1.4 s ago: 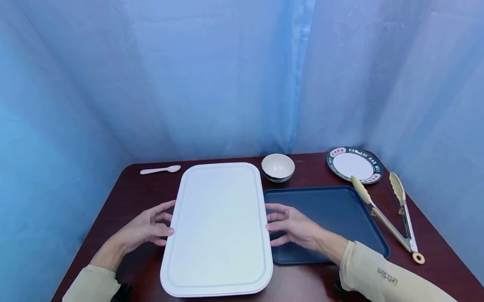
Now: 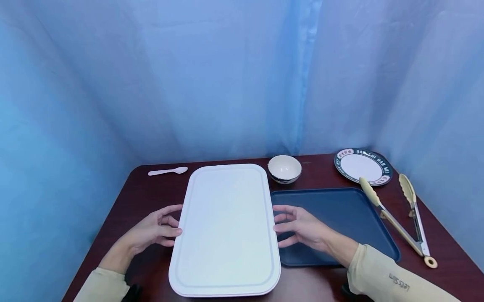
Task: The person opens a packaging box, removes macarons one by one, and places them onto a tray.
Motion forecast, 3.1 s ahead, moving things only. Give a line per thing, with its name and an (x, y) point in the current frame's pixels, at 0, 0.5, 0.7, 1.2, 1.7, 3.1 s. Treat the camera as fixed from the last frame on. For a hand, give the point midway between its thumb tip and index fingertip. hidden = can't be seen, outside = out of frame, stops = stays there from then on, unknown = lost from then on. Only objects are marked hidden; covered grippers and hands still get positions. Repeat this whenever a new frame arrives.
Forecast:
white box lid: (226, 225) (226, 224) (225, 223) (225, 215) (215, 210) (134, 207)
left hand: (187, 217) (187, 215) (186, 215) (185, 208) (175, 200) unknown
right hand: (275, 215) (275, 214) (275, 215) (276, 210) (269, 206) (186, 201)

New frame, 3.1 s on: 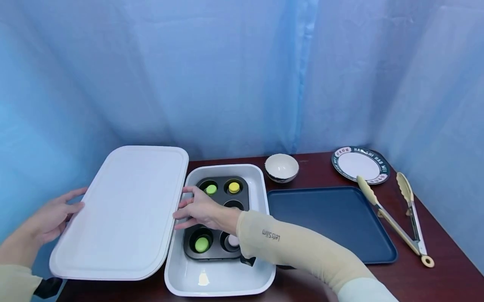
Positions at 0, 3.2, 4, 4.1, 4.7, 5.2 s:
white box lid: (127, 208) (138, 229) (137, 225) stops
right hand: (181, 202) (178, 211) (283, 164) (312, 164) (398, 200) (402, 208)

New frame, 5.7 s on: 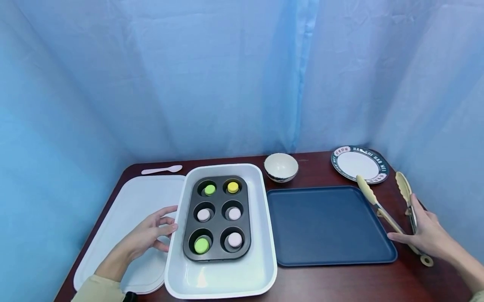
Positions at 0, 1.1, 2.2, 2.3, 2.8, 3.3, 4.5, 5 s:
metal tongs with cream tips: (398, 216) (395, 215) (367, 188) (358, 188) (309, 183) (270, 185) (248, 180) (245, 180)
right hand: (403, 210) (403, 217) (386, 197) (377, 195) (330, 189) (305, 192) (273, 181) (267, 181)

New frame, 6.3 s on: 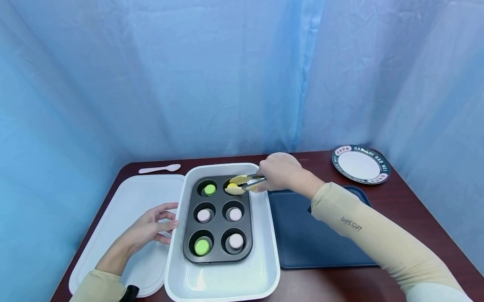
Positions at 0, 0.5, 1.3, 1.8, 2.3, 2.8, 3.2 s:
metal tongs with cream tips: (250, 181) (252, 182) (252, 182) (253, 181) (254, 177) (272, 177) (282, 178)
yellow macaron: (232, 186) (232, 186) (231, 186) (229, 184) (227, 176) (241, 175) (250, 175)
right hand: (265, 187) (265, 187) (264, 186) (263, 182) (268, 179) (289, 180) (300, 181)

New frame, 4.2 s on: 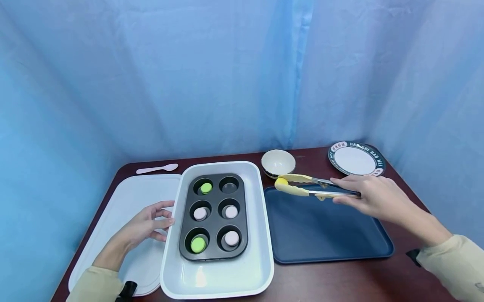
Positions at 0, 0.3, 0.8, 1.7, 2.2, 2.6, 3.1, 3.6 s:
metal tongs with cream tips: (317, 187) (316, 194) (316, 198) (315, 199) (314, 199) (315, 199) (315, 191) (287, 178)
yellow macaron: (281, 182) (282, 190) (283, 195) stops
right hand: (335, 190) (333, 197) (333, 200) (331, 202) (330, 202) (331, 202) (333, 195) (305, 182)

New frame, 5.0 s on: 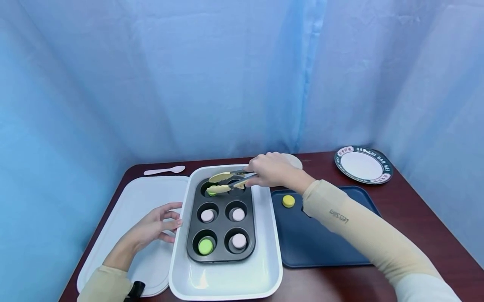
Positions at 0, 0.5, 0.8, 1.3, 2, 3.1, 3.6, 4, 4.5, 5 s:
metal tongs with cream tips: (234, 180) (231, 180) (228, 181) (225, 181) (224, 183) (227, 184) (226, 184) (226, 184) (227, 183) (238, 176)
green macaron: (213, 194) (213, 194) (213, 194) (213, 194) (213, 194) (211, 187) (210, 188) (210, 187) (210, 186) (215, 177)
right hand: (248, 179) (243, 179) (243, 180) (239, 182) (238, 184) (242, 187) (241, 186) (243, 187) (244, 187) (255, 176)

